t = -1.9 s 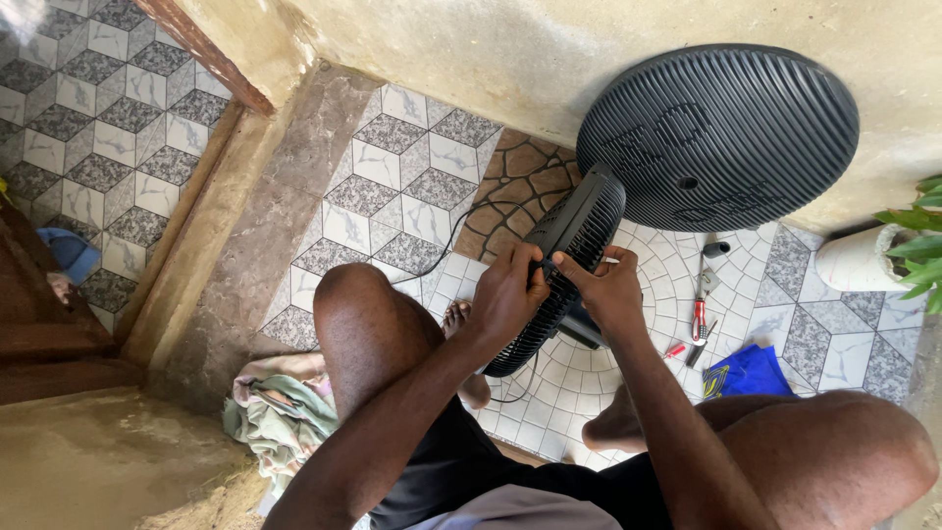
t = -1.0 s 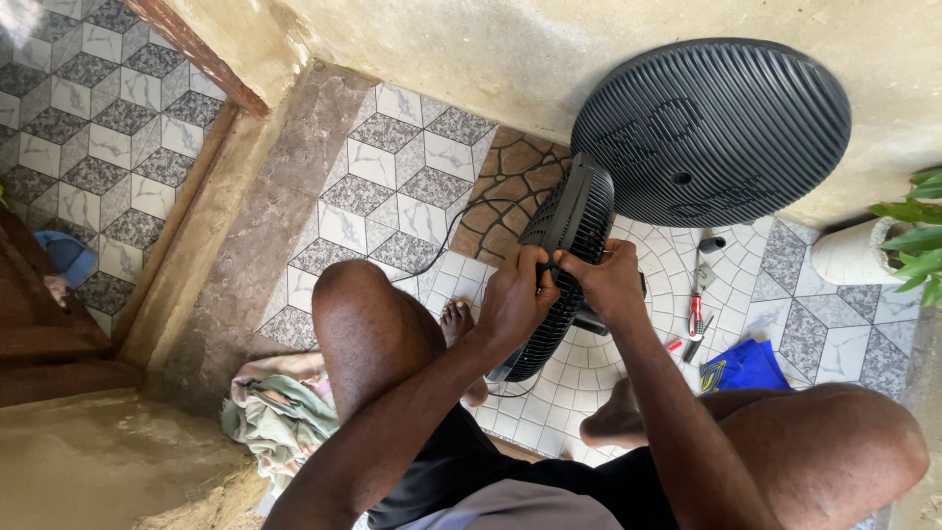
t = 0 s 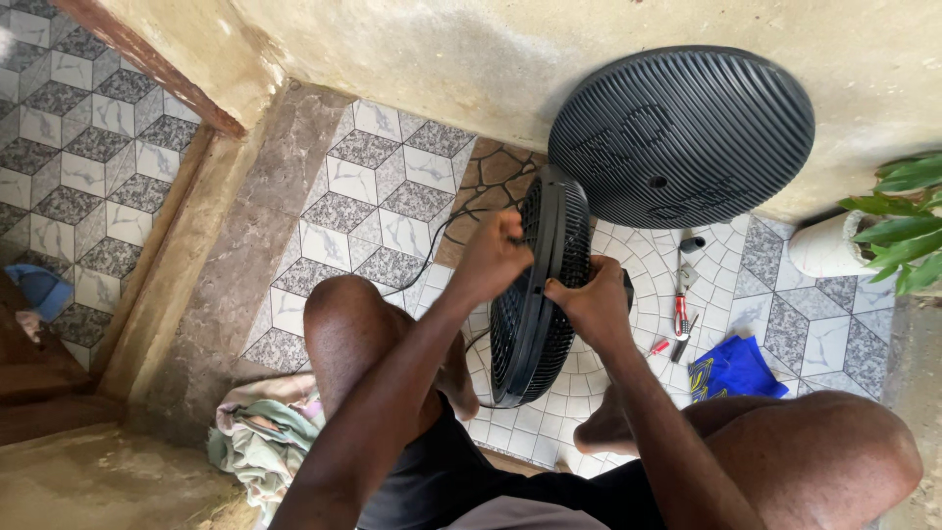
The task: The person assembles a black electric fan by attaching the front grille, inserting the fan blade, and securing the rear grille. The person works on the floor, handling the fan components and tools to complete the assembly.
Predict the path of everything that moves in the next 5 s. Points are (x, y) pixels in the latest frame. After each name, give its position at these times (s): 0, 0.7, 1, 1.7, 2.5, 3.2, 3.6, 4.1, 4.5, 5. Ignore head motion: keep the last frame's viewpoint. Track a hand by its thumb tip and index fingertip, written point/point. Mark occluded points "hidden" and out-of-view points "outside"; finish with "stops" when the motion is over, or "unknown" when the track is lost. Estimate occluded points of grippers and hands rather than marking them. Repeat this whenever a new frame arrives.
black round front fan grille: (524, 283) (504, 274) (497, 263) (492, 270) (500, 269) (500, 273) (500, 278) stops
black fan head with rear grille, blade and motor: (559, 289) (547, 271) (538, 257) (533, 264) (537, 268) (536, 274) (540, 277) stops
left hand: (530, 251)/(516, 218) (534, 219)/(518, 208) (527, 240)/(501, 212) (517, 260)/(490, 233) (523, 271)/(501, 245) (517, 284)/(499, 254) (512, 264)/(509, 267) (510, 267)/(507, 267) stops
right hand: (547, 283)/(597, 262) (524, 308)/(569, 270) (521, 334)/(558, 282) (518, 351)/(557, 296) (568, 253)/(564, 248) (531, 249)/(550, 266) (534, 263)/(555, 267) (529, 269)/(551, 274) stops

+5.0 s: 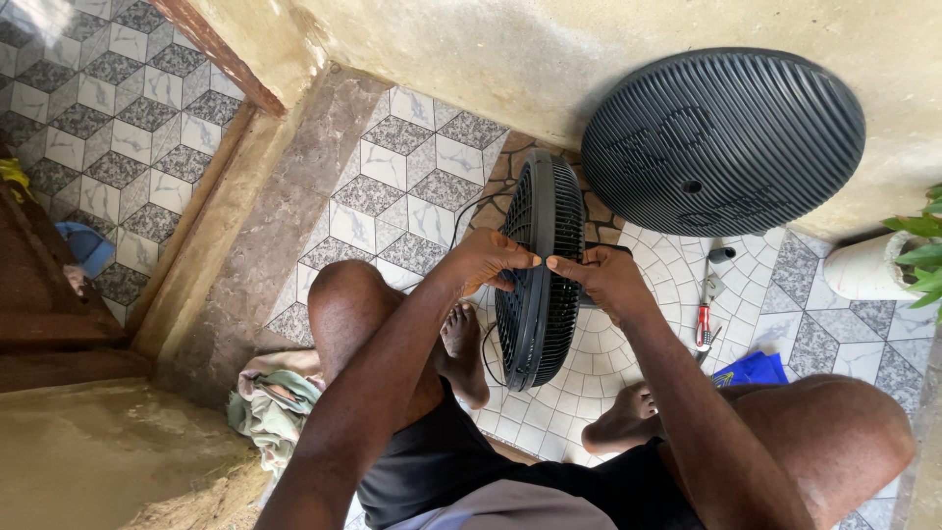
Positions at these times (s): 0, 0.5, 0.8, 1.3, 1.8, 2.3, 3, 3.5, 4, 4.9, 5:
black round front fan grille: (521, 271) (520, 275) (519, 275) (520, 275) (522, 274) (521, 272) (523, 270) (522, 271) (523, 271) (524, 244) (525, 241)
black fan head with rear grille, blade and motor: (561, 274) (561, 275) (560, 275) (562, 275) (563, 276) (563, 275) (563, 275) (563, 277) (564, 278) (564, 249) (566, 247)
left hand: (534, 260)/(527, 260) (535, 267)/(525, 265) (537, 267)/(526, 264) (533, 267)/(527, 265) (536, 273)/(527, 265) (539, 284)/(521, 262) (539, 282)/(526, 260) (541, 287)/(521, 248) (541, 291)/(525, 244) (534, 329)/(520, 270) (537, 330)/(521, 271)
right hand: (553, 263)/(573, 271) (550, 266)/(570, 272) (545, 283)/(571, 273) (543, 290)/(573, 276) (543, 285)/(573, 283) (554, 284)/(571, 281) (560, 273)/(575, 278) (569, 269)/(586, 281) (585, 212)/(589, 222) (568, 235)/(569, 238) (569, 239)/(568, 231)

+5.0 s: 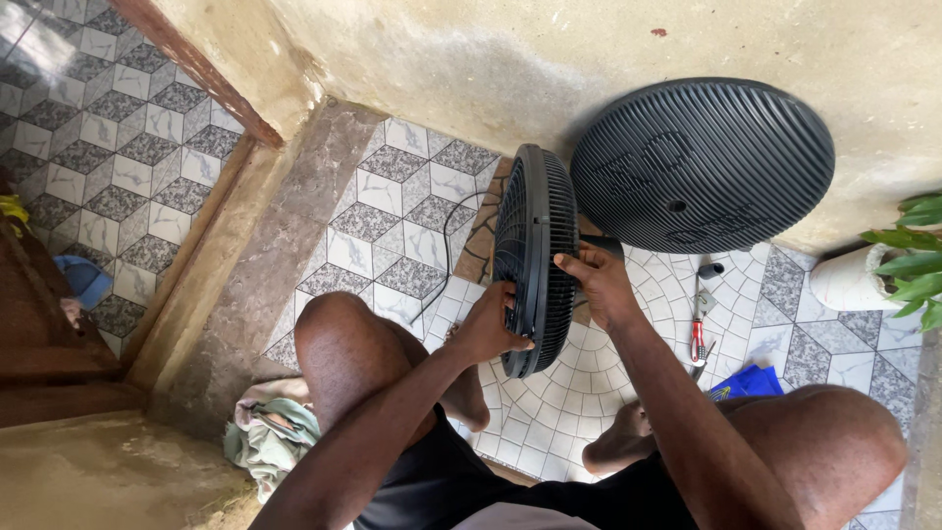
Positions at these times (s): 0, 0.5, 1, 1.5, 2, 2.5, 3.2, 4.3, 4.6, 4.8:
black fan head with rear grille, blade and motor: (558, 265) (565, 267) (549, 268) (546, 273) (546, 272) (546, 274) (549, 275) (560, 282) stops
left hand: (532, 347)/(515, 289) (529, 288)/(514, 275) (540, 270)/(512, 247) (536, 270)/(512, 237) (539, 276)/(524, 240) (538, 273)/(523, 236) (528, 277)/(523, 238) (540, 303)/(527, 255) (543, 311)/(533, 260) (535, 316)/(529, 263)
right hand: (560, 257)/(560, 250) (566, 269)/(572, 268) (544, 284)/(559, 286) (541, 286)/(553, 279) (553, 265)/(561, 270) (550, 266)/(561, 270) (556, 273)/(567, 278) (589, 213)/(577, 239) stops

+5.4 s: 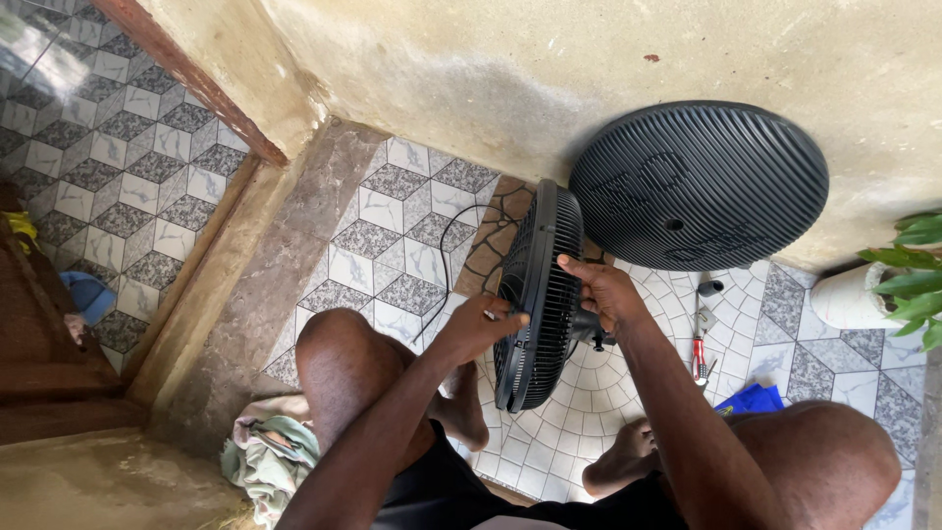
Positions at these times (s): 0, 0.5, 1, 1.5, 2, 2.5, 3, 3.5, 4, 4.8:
black round front fan grille: (521, 294) (515, 302) (515, 307) (510, 308) (509, 307) (500, 307) (506, 309) (511, 279) (511, 281) (525, 289)
left hand: (526, 321)/(501, 306) (537, 265)/(510, 236) (542, 274)/(523, 247) (531, 275)/(522, 248) (527, 278)/(503, 256) (512, 269)/(498, 250) (523, 277)/(509, 253) (514, 288)/(505, 255) (520, 302)/(538, 249) (533, 316)/(552, 273)
right hand: (564, 260)/(569, 278) (555, 279)/(559, 286) (557, 291)/(563, 300) (561, 293)/(571, 302) (558, 298)/(567, 305) (566, 297)/(581, 307) (559, 298)/(565, 303) (548, 315)/(558, 301) (543, 326)/(559, 317) (608, 224)/(591, 253)

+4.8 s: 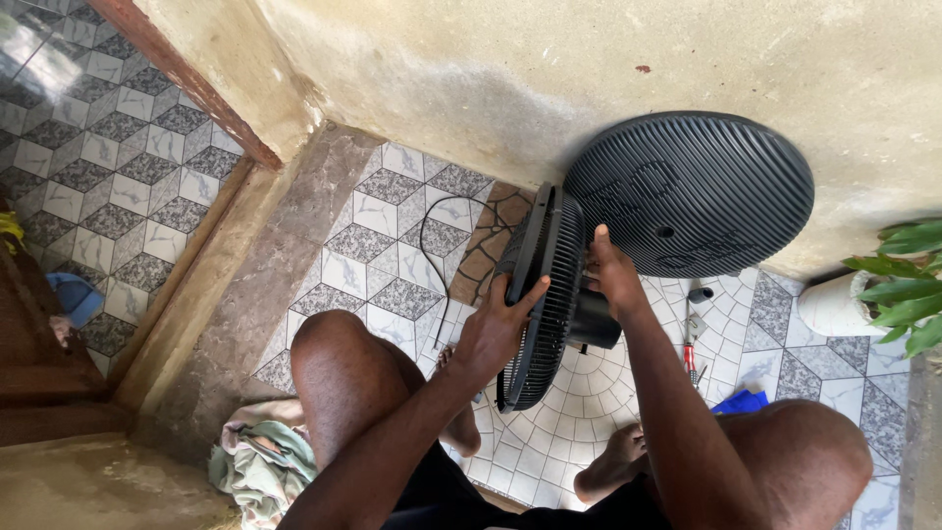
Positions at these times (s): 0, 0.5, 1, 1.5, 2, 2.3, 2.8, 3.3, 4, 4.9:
black round front fan grille: (521, 291) (523, 296) (530, 302) (511, 313) (521, 301) (518, 284) (505, 293) stops
black fan head with rear grille, blade and motor: (553, 300) (557, 308) (566, 319) (557, 325) (556, 309) (552, 290) (540, 297) (542, 307) (545, 308) (553, 317)
left hand: (529, 319)/(547, 276) (526, 337)/(551, 294) (542, 354)/(565, 308) (550, 299)/(518, 260) (563, 298)/(526, 240) (549, 327)/(518, 257) (524, 286)/(497, 263) (524, 260)/(505, 258) (527, 284)/(506, 248) (498, 281)/(500, 250)
right hand: (603, 228)/(586, 255) (580, 221)/(570, 257) (571, 232)/(573, 257) (558, 250)/(560, 270) (557, 266)/(587, 264) (553, 275)/(580, 273) (538, 307)/(569, 290) (541, 327)/(566, 305) (540, 328)/(569, 303) (560, 316)/(585, 313)

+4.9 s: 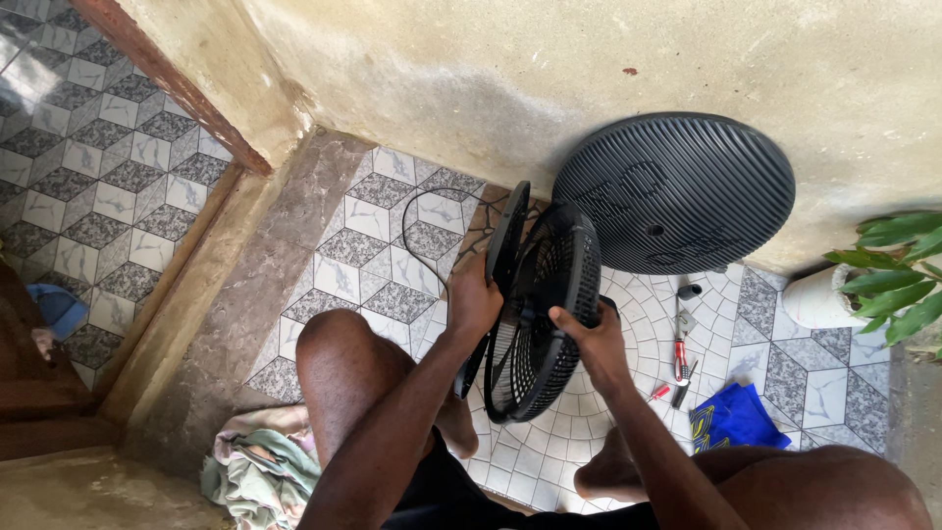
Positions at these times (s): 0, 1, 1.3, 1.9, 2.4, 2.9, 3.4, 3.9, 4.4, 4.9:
black round front fan grille: (490, 287) (470, 229) (444, 215) (415, 182) (407, 172) (408, 181) (436, 181) (490, 230) (513, 235) (517, 217)
black fan head with rear grille, blade and motor: (543, 314) (549, 346) (548, 347) (546, 355) (565, 351) (564, 349) (559, 359) (585, 369) (611, 380) (611, 384)
left hand: (488, 280)/(488, 250) (448, 207)/(441, 176) (410, 185)/(393, 166) (393, 148)/(392, 158) (389, 142)/(385, 155) (387, 147)/(379, 160) (410, 153)/(403, 154) (486, 169)/(471, 131) (515, 166)/(506, 161) (506, 167)/(494, 169)
right hand: (550, 311)/(574, 308) (581, 322)/(599, 324) (581, 330)/(598, 326) (573, 347)/(593, 329) (590, 336)/(606, 311) (608, 331)/(613, 304) (607, 340)/(587, 306) (614, 360)/(588, 320) (652, 383)/(627, 337) (634, 383)/(605, 343)

